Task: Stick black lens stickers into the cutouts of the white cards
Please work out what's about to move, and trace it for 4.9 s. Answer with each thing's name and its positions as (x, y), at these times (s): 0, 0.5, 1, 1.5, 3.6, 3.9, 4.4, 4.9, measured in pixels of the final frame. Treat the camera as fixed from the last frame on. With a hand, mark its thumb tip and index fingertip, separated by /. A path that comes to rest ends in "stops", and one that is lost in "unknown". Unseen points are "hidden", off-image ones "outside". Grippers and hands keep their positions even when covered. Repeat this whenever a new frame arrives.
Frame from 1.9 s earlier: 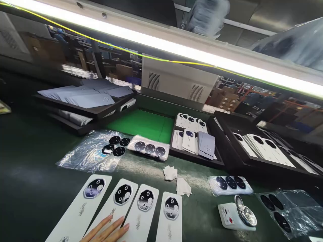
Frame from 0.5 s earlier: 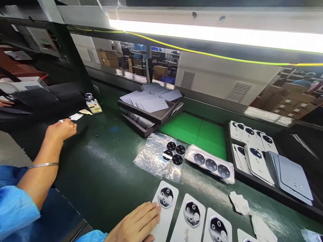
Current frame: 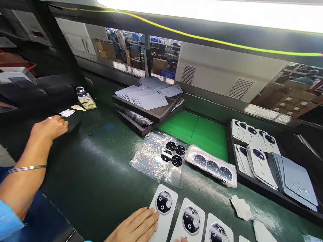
black lens sticker: (167, 155) (167, 155) (167, 154) (166, 155) (171, 214) (165, 202) stops
left hand: (152, 239)/(158, 223) (161, 169)/(165, 159) (161, 160)/(170, 145) (161, 160)/(169, 148) (155, 221)/(157, 201) (157, 210)/(159, 194) (157, 212)/(157, 196) (157, 209)/(159, 195)

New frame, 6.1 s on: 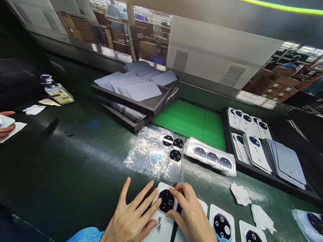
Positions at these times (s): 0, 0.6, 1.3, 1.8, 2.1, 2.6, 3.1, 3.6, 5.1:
black lens sticker: (168, 141) (168, 141) (168, 141) (168, 141) (168, 141) (167, 139) (174, 139) (213, 223) (193, 214)
left hand: (160, 216)/(163, 201) (159, 219)/(168, 211) (171, 211)/(173, 192) (161, 210)/(162, 199) (162, 187)/(160, 186) (165, 146)/(167, 129) (164, 146)/(166, 132) (177, 180)/(180, 180) (187, 218)/(187, 214)
right hand: (174, 208)/(169, 191) (185, 228)/(170, 218) unknown

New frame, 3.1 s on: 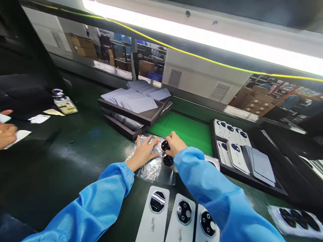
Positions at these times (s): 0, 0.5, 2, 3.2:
black lens sticker: (166, 145) (199, 216) (183, 213) (184, 213)
left hand: (157, 152)/(159, 140) (168, 179)/(171, 179) (177, 213)/(177, 211) (173, 221)/(180, 210)
right hand: (167, 152)/(166, 143) (202, 225)/(196, 205) (187, 224)/(183, 204) (193, 219)/(188, 202)

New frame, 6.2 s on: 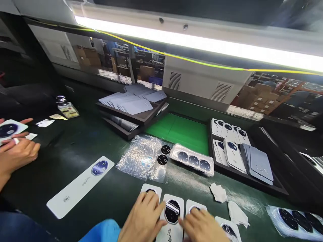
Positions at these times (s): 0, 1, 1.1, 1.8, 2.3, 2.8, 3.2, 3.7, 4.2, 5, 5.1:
black lens sticker: (163, 159) (162, 158) (162, 158) (212, 202) outside (206, 229) (198, 223) stops
left hand: (165, 205)/(167, 197) (157, 167)/(159, 154) (157, 166)/(159, 154) (158, 166)/(164, 155) outside (196, 226)/(194, 221) (195, 225)/(192, 218) (196, 224)/(194, 218) (192, 223)/(192, 218) (192, 228)/(194, 221) (191, 229)/(195, 221)

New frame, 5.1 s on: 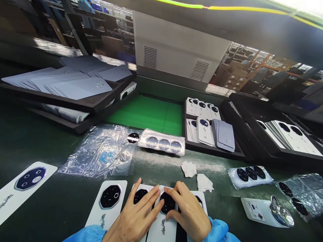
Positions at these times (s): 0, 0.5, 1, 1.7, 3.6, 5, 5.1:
black lens sticker: (133, 138) (133, 138) (133, 138) (133, 138) (133, 138) (134, 131) (140, 133)
left hand: (158, 211)/(163, 202) (158, 215)/(163, 201) (156, 215)/(162, 201) (165, 225)/(173, 212) (152, 195)/(147, 186) (125, 141)/(128, 131) (126, 140)/(128, 131)
right hand: (170, 214)/(162, 189) (168, 220)/(163, 186) (192, 222)/(172, 205) (163, 240)/(165, 224) (158, 181)/(153, 184) (134, 139)/(129, 127) (141, 142)/(133, 128)

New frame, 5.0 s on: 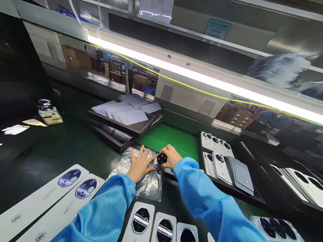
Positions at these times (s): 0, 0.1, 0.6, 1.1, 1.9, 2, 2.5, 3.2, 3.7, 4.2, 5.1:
black lens sticker: (162, 159) (170, 162) outside outside outside outside outside outside outside outside outside
left hand: (151, 166)/(154, 158) (151, 166)/(154, 157) outside outside outside outside outside outside outside outside outside
right hand: (162, 167)/(159, 155) (171, 170)/(166, 157) outside/(229, 232) outside outside outside outside outside outside outside outside

